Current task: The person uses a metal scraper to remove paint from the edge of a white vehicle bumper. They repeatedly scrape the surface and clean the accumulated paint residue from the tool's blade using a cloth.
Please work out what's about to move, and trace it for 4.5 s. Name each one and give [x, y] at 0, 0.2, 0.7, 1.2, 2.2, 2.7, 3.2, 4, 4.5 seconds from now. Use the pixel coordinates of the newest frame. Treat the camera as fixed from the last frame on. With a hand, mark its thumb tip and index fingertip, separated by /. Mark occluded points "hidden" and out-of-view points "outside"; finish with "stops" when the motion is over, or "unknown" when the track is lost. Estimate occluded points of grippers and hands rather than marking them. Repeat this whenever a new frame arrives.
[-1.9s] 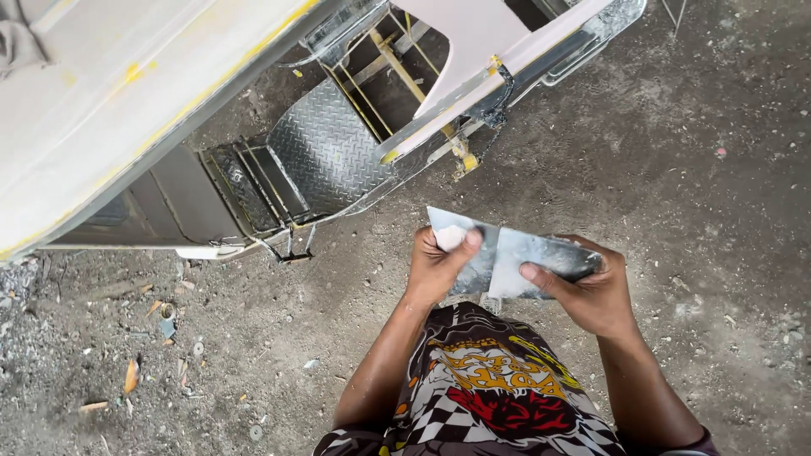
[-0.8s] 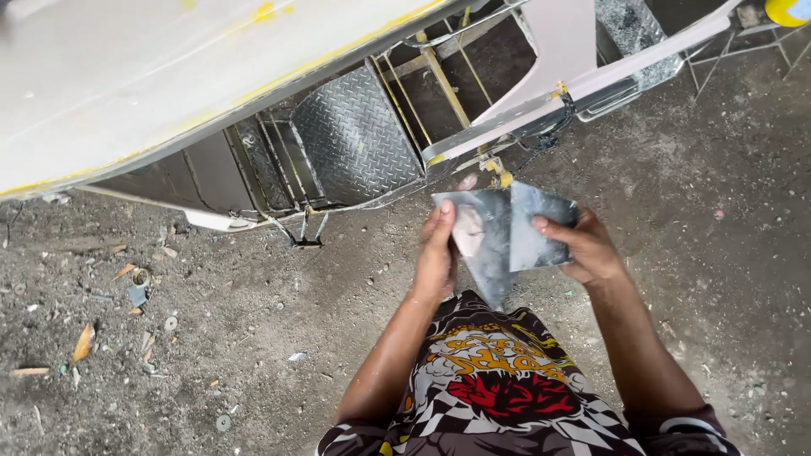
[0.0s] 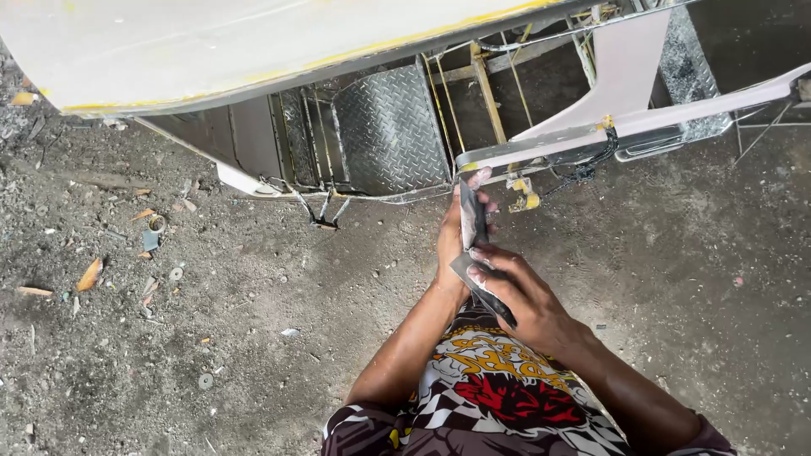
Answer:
large metal scraper plate with pink putty: [471, 223] [465, 231] [467, 235] [474, 234] [477, 242] [480, 239] [482, 235] [479, 243] [483, 236]
shiny square metal scraper: [483, 288] [494, 286] [501, 268] [513, 258] [510, 291] [517, 281] [521, 273] [509, 296] [515, 286]
left hand: [455, 196]/[478, 186] [446, 192]/[470, 181] [434, 187]/[461, 197] [441, 183]/[467, 196] [445, 188]/[469, 210] [447, 184]/[484, 191] [452, 182]/[480, 193] [460, 176]/[476, 206] [458, 173]/[482, 197]
right hand: [489, 297]/[472, 272] [482, 289]/[483, 267] [489, 276]/[490, 252] [501, 269]/[500, 251] [498, 292]/[493, 270] [510, 286]/[504, 267] [518, 279]/[511, 260] [498, 291]/[493, 267] [504, 289]/[501, 263]

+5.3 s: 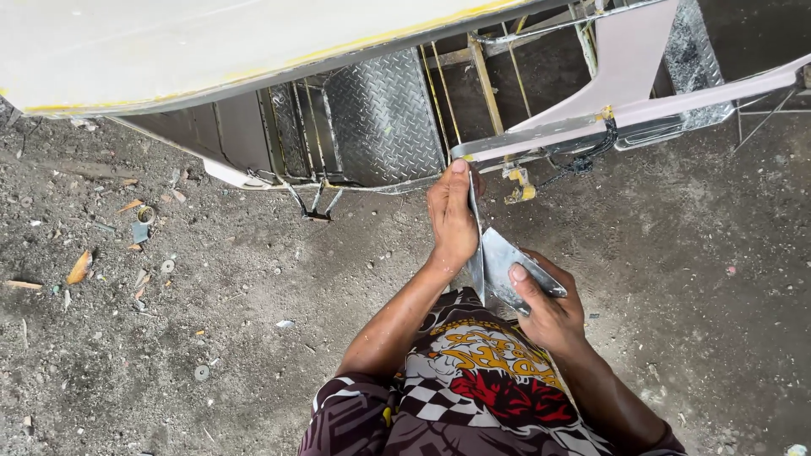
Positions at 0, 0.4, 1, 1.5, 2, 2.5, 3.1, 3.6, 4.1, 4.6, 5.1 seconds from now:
large metal scraper plate with pink putty: [478, 236] [478, 237] [477, 237] [479, 237] [479, 244] [477, 254] [469, 255] [462, 242] [446, 226] [463, 236] [527, 170]
shiny square metal scraper: [516, 271] [517, 270] [517, 268] [517, 267] [509, 265] [508, 261] [501, 258] [500, 257] [495, 266] [516, 251] [583, 112]
left hand: [457, 165]/[476, 192] [458, 168]/[475, 196] [451, 169]/[468, 195] [449, 170]/[469, 195] [453, 166]/[467, 186] [455, 165]/[460, 192] [455, 163]/[471, 179] [457, 168]/[473, 193] [426, 161]/[438, 187] [453, 164]/[468, 198] [516, 98]/[534, 124]
right hand: [516, 271]/[507, 254] [522, 268]/[507, 252] [527, 270]/[520, 252] [528, 265]/[523, 252] [499, 272]/[496, 247] [501, 262]/[497, 240] [492, 260]/[489, 234] [498, 262]/[492, 244] [500, 277]/[494, 262] [529, 231]/[539, 221] [610, 104]/[602, 87]

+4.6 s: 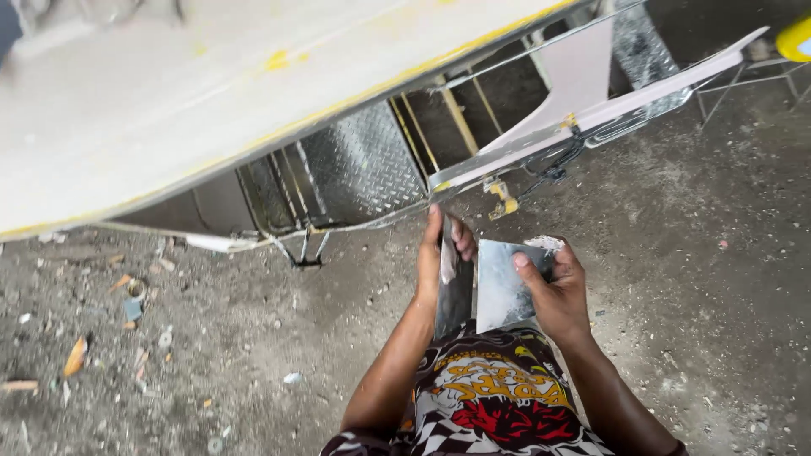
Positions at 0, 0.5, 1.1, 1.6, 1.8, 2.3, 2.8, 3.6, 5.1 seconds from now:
large metal scraper plate with pink putty: [455, 276] [504, 205] [521, 168] [513, 173] [507, 194] [461, 220] [444, 224] [446, 236] [472, 208]
shiny square metal scraper: [509, 284] [549, 135] outside outside outside outside hidden hidden hidden
dark stained metal scraper: hidden hidden outside outside outside [514, 235] [475, 269] [482, 267] [526, 248]
left hand: [432, 207]/[453, 237] [480, 137]/[503, 158] [469, 118]/[490, 135] [461, 123]/[485, 138] [450, 144]/[476, 159] [410, 163]/[443, 178] [402, 175]/[437, 194] [412, 179]/[435, 203] [448, 214]/[459, 201]
right hand: [518, 261]/[527, 248] [574, 123]/[563, 106] outside outside outside [518, 252]/[505, 224] [479, 269]/[463, 237] [495, 266]/[453, 240] [532, 252]/[497, 258]

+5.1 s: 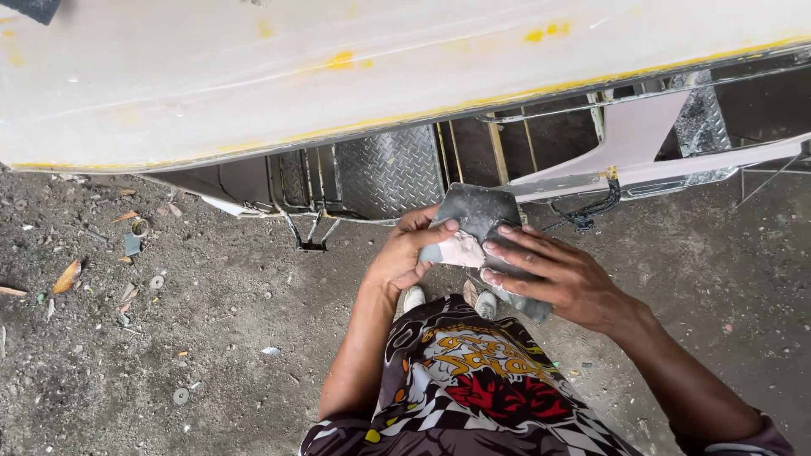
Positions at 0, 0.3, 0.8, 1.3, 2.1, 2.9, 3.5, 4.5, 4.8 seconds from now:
large metal scraper plate with pink putty: [475, 223] [492, 225] [494, 228] [486, 238] [470, 221] [491, 243] [498, 244] [480, 235] [481, 234]
dark stained metal scraper: [520, 279] [548, 286] [538, 283] [522, 282] [544, 247] [541, 254] [539, 254] [530, 255] [535, 251]
left hand: [450, 223]/[464, 213] [468, 230]/[485, 218] [485, 249]/[488, 228] [491, 259]/[486, 224] [477, 250]/[460, 218] [491, 266]/[489, 259] [496, 266]/[503, 230] [487, 266]/[486, 259] [494, 266]/[490, 256]
right hand: [523, 282]/[487, 280] [545, 298]/[525, 290] [543, 300]/[518, 297] [534, 282]/[504, 280] [531, 248]/[556, 220] [525, 258]/[536, 236] [524, 254]/[535, 230] [520, 264]/[530, 246] [519, 259]/[536, 241]

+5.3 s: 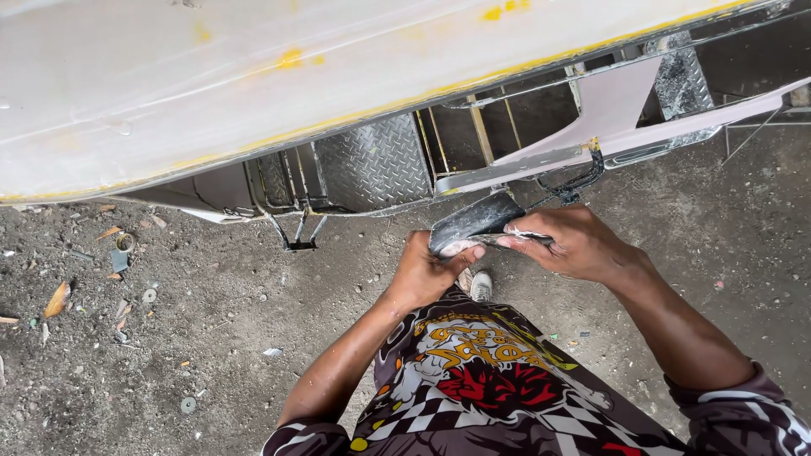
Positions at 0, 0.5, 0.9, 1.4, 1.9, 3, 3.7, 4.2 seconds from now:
large metal scraper plate with pink putty: [474, 222] [464, 216] [458, 207] [449, 196] [451, 202] [569, 293] [600, 309] [589, 294]
dark stained metal scraper: [512, 239] [513, 229] [512, 228] [505, 225] [503, 235] [617, 326] [629, 336] [634, 330]
left hand: [481, 253]/[480, 247] [476, 242]/[472, 232] [472, 239]/[469, 228] [463, 226]/[460, 215] [446, 234]/[457, 224] [556, 310]/[552, 320] [596, 319]/[574, 330] [575, 294]/[555, 315]
right hand: [509, 249]/[515, 229] [498, 234]/[514, 220] [493, 229]/[510, 212] [489, 222]/[510, 206] [494, 233]/[509, 206] [610, 338]/[631, 308] [616, 347]/[612, 325] [613, 330]/[616, 310]

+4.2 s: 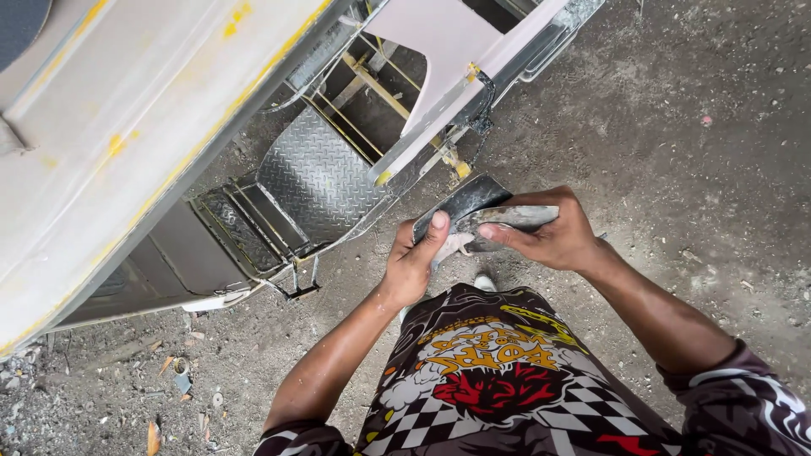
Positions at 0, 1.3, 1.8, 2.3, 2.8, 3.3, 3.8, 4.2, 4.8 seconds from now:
large metal scraper plate with pink putty: [461, 213] [488, 229] [479, 224] [484, 229] [484, 226] [473, 216] [477, 204] [474, 198] [457, 203]
dark stained metal scraper: [507, 223] [527, 245] [518, 245] [522, 237] [521, 235] [519, 235] [517, 216] [514, 226] [535, 268]
left hand: [442, 218]/[449, 246] [495, 248]/[492, 238] [492, 241]/[489, 240] [501, 257]/[494, 258] [490, 241]/[482, 219] [483, 234]/[476, 222] [468, 212]/[466, 237] [462, 200]/[472, 229] [423, 198]/[434, 187]
right hand: [486, 233]/[484, 214] [505, 258]/[514, 241] [502, 252]/[514, 236] [513, 262]/[511, 237] [499, 253]/[505, 236] [497, 246]/[508, 235] [494, 241]/[497, 213] [495, 234]/[506, 219] [513, 267]/[520, 261]

